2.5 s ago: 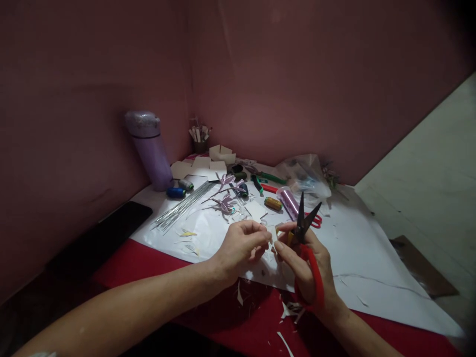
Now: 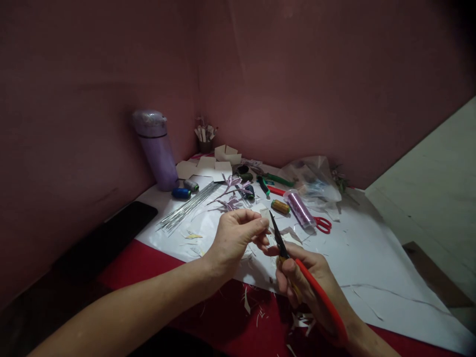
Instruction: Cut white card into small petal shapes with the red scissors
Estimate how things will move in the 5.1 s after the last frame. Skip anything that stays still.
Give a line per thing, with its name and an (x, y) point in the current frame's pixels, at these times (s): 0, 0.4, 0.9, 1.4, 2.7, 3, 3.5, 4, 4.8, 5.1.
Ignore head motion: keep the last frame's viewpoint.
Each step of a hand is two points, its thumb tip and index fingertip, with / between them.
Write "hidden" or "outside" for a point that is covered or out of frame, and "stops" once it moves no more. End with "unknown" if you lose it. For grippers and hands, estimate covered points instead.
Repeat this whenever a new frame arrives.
red and yellow handled scissors: (297, 266) (296, 264) (293, 265) (291, 267) (288, 267) (290, 268) (305, 249) (325, 254) (328, 250) (326, 249)
small white card piece: (267, 220) (267, 221) (266, 221) (266, 222) (269, 226) (270, 227) (271, 227) (282, 244) (290, 255) (287, 247)
left hand: (271, 220)/(267, 227) (270, 220)/(265, 226) (270, 220)/(264, 227) (270, 220)/(263, 227) (272, 226)/(266, 232) (272, 227)/(267, 233) (275, 225)/(267, 229) (287, 239)/(279, 249) (303, 264)/(290, 259) (291, 252)/(284, 257)
right hand: (280, 255)/(268, 261) (275, 257)/(266, 258) (271, 260)/(265, 261) (270, 258)/(270, 268) (280, 267)/(274, 271) (277, 263)/(277, 277) (301, 233)/(289, 238) (294, 240)/(296, 232) (295, 238)/(303, 231) (299, 235)/(300, 229)

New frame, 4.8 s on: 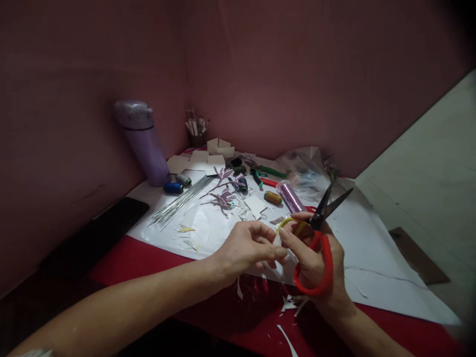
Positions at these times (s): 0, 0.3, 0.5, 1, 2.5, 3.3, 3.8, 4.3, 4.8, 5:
red and yellow handled scissors: (315, 236) (314, 235) (308, 230) (294, 239) (292, 241) (282, 251) stops
small white card piece: (280, 243) (276, 235) (276, 236) (266, 246) (262, 216) (258, 211) stops
left hand: (291, 250)/(280, 246) (281, 240)/(274, 245) (276, 243)/(270, 246) (264, 255)/(261, 255) (264, 213)/(257, 223) (259, 208)/(255, 215) stops
right hand: (284, 226)/(292, 219) (288, 223)/(290, 218) (285, 221)/(282, 216) (270, 246)/(270, 231) (280, 229)/(272, 232) (263, 244)/(259, 244) stops

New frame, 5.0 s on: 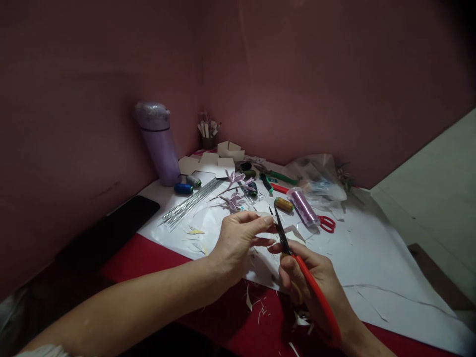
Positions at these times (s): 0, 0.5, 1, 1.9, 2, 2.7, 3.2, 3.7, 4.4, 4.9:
red and yellow handled scissors: (297, 260) (297, 261) (297, 260) (296, 261) (296, 262) (294, 260) (314, 250) (323, 252) (328, 250) (328, 250)
small white card piece: (273, 219) (273, 219) (273, 218) (271, 217) (271, 217) (269, 216) (269, 215) (288, 244) (289, 237) (289, 238)
left hand: (275, 215)/(271, 224) (277, 216)/(272, 224) (277, 215)/(271, 225) (278, 216)/(272, 226) (279, 216)/(272, 226) (276, 214)/(267, 223) (274, 211)/(267, 220) (297, 242)/(284, 251) (294, 239)/(286, 242) (292, 235)/(286, 243)
right hand: (278, 255)/(273, 254) (279, 257)/(274, 254) (277, 258)/(272, 253) (276, 259)/(272, 257) (277, 257)/(272, 257) (284, 267)/(271, 254) (293, 239)/(290, 235) (289, 245)/(297, 232) (293, 244)/(302, 230) (291, 243)/(301, 230)

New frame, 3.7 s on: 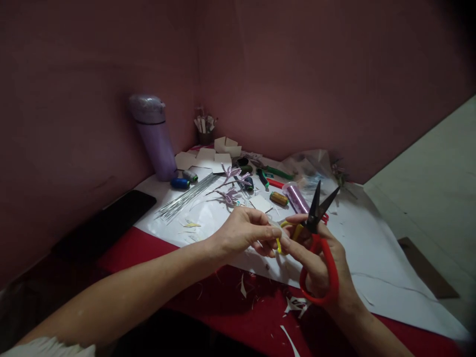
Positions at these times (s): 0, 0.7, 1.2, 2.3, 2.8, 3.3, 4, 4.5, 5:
red and yellow handled scissors: (313, 240) (318, 238) (318, 238) (291, 252) (292, 251) (291, 251) (284, 250) stops
small white card piece: (280, 233) (282, 227) (282, 228) (258, 199) (262, 202) (264, 205) (263, 205) (266, 208) (268, 213)
left hand: (289, 231)/(277, 240) (286, 228)/(279, 232) (285, 225)/(279, 233) (262, 198)/(258, 205) (266, 203)/(261, 211) (268, 205)/(263, 214) (267, 204)/(260, 210) (270, 207)/(263, 215) (272, 211)/(266, 219)
right hand: (281, 234)/(290, 222) (285, 234)/(294, 221) (284, 232)/(293, 221) (277, 243)/(264, 246) (279, 244)/(264, 245) (278, 242)/(264, 244) (299, 244)/(262, 251) (300, 246)/(265, 247) (297, 252)/(266, 246)

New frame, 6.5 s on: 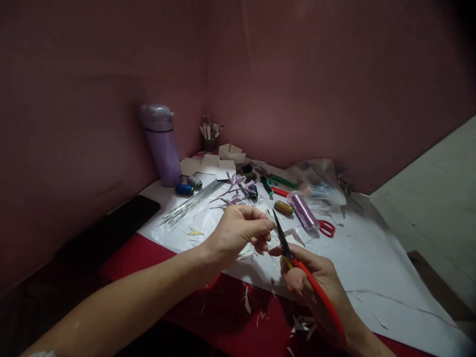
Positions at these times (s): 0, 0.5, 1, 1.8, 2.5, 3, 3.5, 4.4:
left hand: (276, 223)/(270, 232) (277, 224)/(269, 231) (274, 225)/(266, 232) (272, 227)/(264, 232) (276, 230)/(265, 235) (273, 232)/(265, 236) stops
right hand: (297, 273)/(274, 258) (287, 269)/(274, 261) (283, 266)/(273, 260) (278, 261)/(270, 260) (279, 270)/(274, 263) (278, 267)/(273, 261) (282, 269)/(274, 258) (287, 271)/(276, 259)

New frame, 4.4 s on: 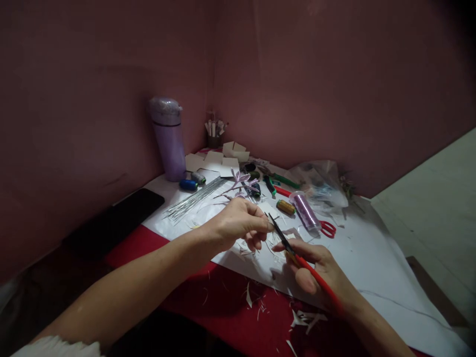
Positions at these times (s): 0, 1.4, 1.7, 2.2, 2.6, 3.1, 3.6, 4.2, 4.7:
red and yellow handled scissors: (299, 260) (300, 263) (303, 262) (313, 249) (325, 255) (329, 253) stops
small white card piece: (271, 228) (271, 235) (272, 237) (283, 229) (291, 242) (293, 243) (292, 241) (291, 238) (289, 237)
left hand: (275, 229)/(266, 232) (273, 237)/(263, 238) (277, 238)/(266, 239) (286, 224)/(277, 229) (298, 241)/(288, 246) (301, 246)/(290, 246) (294, 238)/(291, 244) (291, 231)/(284, 240) (289, 230)/(282, 236)
right hand: (289, 268)/(277, 255) (289, 267)/(277, 258) (289, 263)/(282, 259) (309, 256)/(287, 230) (294, 247)/(299, 234) (295, 244)/(303, 234) (296, 247)/(302, 234) (300, 245)/(305, 228) (300, 247)/(304, 228)

